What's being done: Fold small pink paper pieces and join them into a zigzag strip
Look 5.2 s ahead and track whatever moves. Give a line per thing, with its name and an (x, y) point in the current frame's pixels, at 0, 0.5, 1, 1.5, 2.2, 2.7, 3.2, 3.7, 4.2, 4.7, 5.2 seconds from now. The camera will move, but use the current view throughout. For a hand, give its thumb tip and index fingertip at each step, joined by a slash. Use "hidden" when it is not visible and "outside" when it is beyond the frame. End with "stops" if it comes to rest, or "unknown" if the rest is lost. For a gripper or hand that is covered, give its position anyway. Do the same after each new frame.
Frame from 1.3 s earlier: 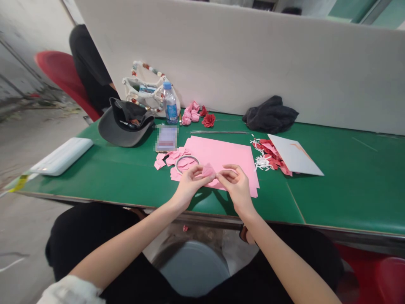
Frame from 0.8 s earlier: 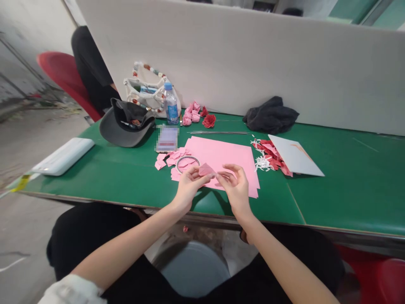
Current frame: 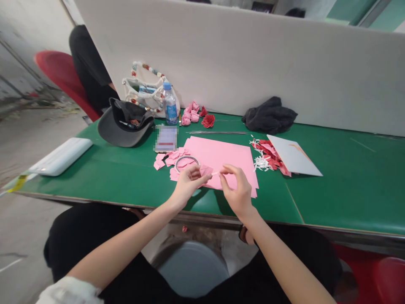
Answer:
small folded pink paper piece: (206, 171) (208, 173) (208, 173) (209, 173) (208, 173) (208, 173) (208, 173) (213, 176) (212, 178) (210, 183) (212, 181)
small white tape backing strip: (215, 173) hidden hidden hidden hidden (219, 172) (270, 160) hidden hidden hidden hidden
left hand: (214, 177)/(208, 173) (216, 179)/(211, 177) (215, 179)/(212, 176) (215, 179)/(212, 178) (214, 179)/(209, 180) (214, 178)/(211, 176) (214, 176)/(212, 177) (214, 178)/(213, 178) (218, 184)/(216, 180) (218, 191)/(216, 179) (216, 181)/(214, 185)
right hand: (221, 177)/(223, 166) (218, 177)/(221, 170) (217, 177)/(221, 169) (218, 175)/(222, 170) (217, 178)/(218, 172) (226, 172)/(228, 164) (274, 162)/(272, 156) (221, 180)/(219, 174) (217, 180)/(217, 178) (210, 184)/(212, 185) (213, 179)/(214, 180)

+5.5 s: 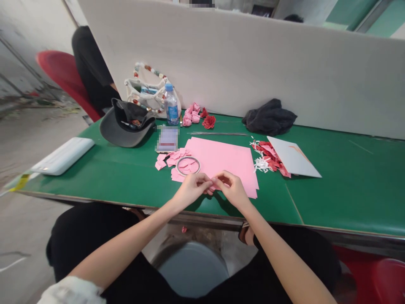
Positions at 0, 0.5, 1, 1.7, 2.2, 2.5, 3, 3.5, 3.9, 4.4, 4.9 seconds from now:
thin white tape roll: (188, 166) (188, 166) (195, 167) (207, 169) (218, 178) (217, 180) (217, 178) (224, 172) (221, 175) (221, 174) (226, 163)
small folded pink paper piece: (213, 182) (214, 183) (199, 184) stops
right hand: (214, 180)/(214, 182) (216, 178)/(217, 182) (219, 177)/(217, 176) (220, 178)/(216, 166) (223, 174)/(219, 172) (220, 177)/(216, 175) (222, 177)/(218, 176) (231, 170)/(229, 170) (226, 172)/(225, 174) (230, 169)/(226, 170) (237, 164)/(234, 163)

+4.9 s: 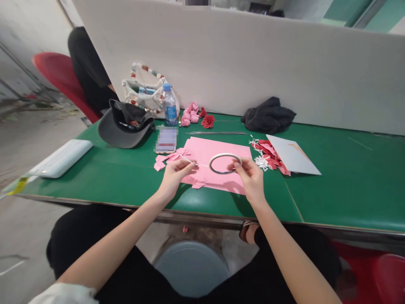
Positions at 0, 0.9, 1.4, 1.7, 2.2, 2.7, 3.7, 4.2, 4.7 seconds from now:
thin white tape roll: (225, 163) (247, 156) (266, 160) (267, 160) (257, 148) (253, 149) (259, 154) (258, 152) (253, 150)
left hand: (195, 165)/(195, 167) (194, 164)/(193, 164) (198, 167)/(198, 166) (203, 173)/(202, 170) (209, 182)/(209, 182) (208, 178)/(208, 180) (210, 187)/(216, 186) (210, 190)/(215, 191) (208, 188)/(213, 189)
right hand: (236, 164)/(234, 162) (256, 155)/(259, 153) (267, 152)/(270, 153) (265, 150)/(269, 150) (253, 149)/(256, 149) (252, 150)/(252, 148) (257, 150)/(258, 150) stops

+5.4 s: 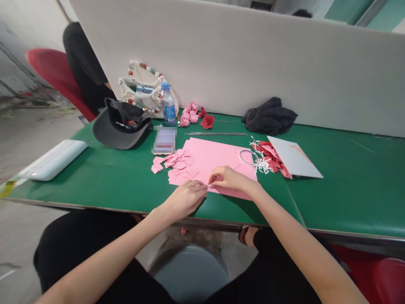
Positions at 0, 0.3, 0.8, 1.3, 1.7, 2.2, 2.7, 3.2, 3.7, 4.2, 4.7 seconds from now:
small folded pink paper piece: (198, 189) (198, 189) (198, 189) (198, 189) (196, 183) (197, 183) (216, 181) (210, 188) (208, 189) (209, 191) (217, 180)
left hand: (206, 197)/(212, 195) (205, 195)/(212, 193) (198, 183)/(203, 183) (199, 190)/(198, 186) (195, 189)/(190, 187) (193, 189)/(190, 188) (201, 192)/(198, 196) (206, 196)/(200, 200) (208, 194)/(205, 199) (203, 194)/(211, 193) (200, 190)/(210, 190)
right hand: (211, 186)/(209, 187) (212, 186)/(210, 186) (213, 186)/(211, 185) (211, 194)/(209, 187) (196, 186)/(196, 180) (195, 181)/(199, 179) (215, 173)/(214, 174) (210, 191)/(209, 193) (211, 189)/(212, 191) (212, 189)/(212, 191) (214, 173)/(215, 174)

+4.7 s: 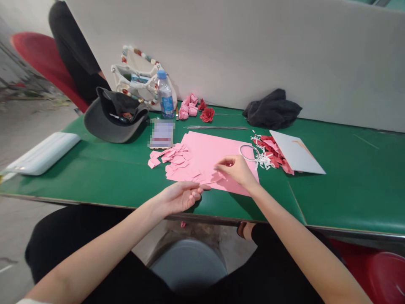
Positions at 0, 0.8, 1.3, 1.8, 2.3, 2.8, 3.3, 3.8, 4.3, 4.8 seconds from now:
small folded pink paper piece: (216, 176) (206, 185) (212, 183) (211, 184) (214, 181) (215, 180) (216, 177) (212, 180) stops
left hand: (198, 186)/(209, 186) (198, 186)/(209, 185) (205, 186)/(212, 184) (212, 186)/(213, 184) (210, 183)/(212, 181) (210, 184)/(211, 181) (213, 188)/(214, 188) (214, 189)/(215, 192) stops
right hand: (213, 168)/(214, 169) (213, 184)/(211, 186) (215, 182)/(217, 185) (216, 187)/(216, 190) (216, 185)/(212, 182) (217, 176)/(217, 176) (215, 172)/(214, 171) (210, 174)/(209, 176) stops

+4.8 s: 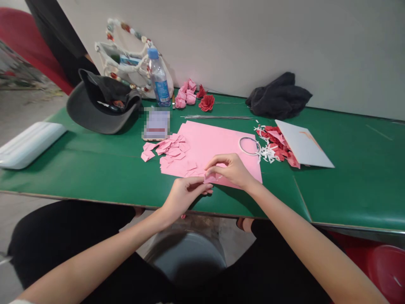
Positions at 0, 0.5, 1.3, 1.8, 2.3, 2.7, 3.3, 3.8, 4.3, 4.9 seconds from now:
small folded pink paper piece: (209, 176) (209, 176) (208, 177) (207, 176) (207, 175) (206, 174) (205, 172) (205, 173) (204, 171) (204, 167)
left hand: (213, 186)/(212, 190) (213, 186)/(213, 189) (211, 182)/(213, 181) (210, 182)/(213, 179) (211, 183)/(210, 176) (208, 178)/(211, 177) (207, 174)/(205, 174) (205, 173)/(203, 173) (205, 174)/(203, 171) (205, 175)/(200, 165)
right hand: (207, 170)/(206, 173) (207, 171)/(206, 173) (206, 170)/(206, 172) (206, 169)/(205, 172) (204, 169)/(203, 172) (204, 169)/(204, 172) (214, 169)/(208, 171) (215, 171)/(208, 169) (215, 172)/(207, 165) (208, 174)/(200, 162)

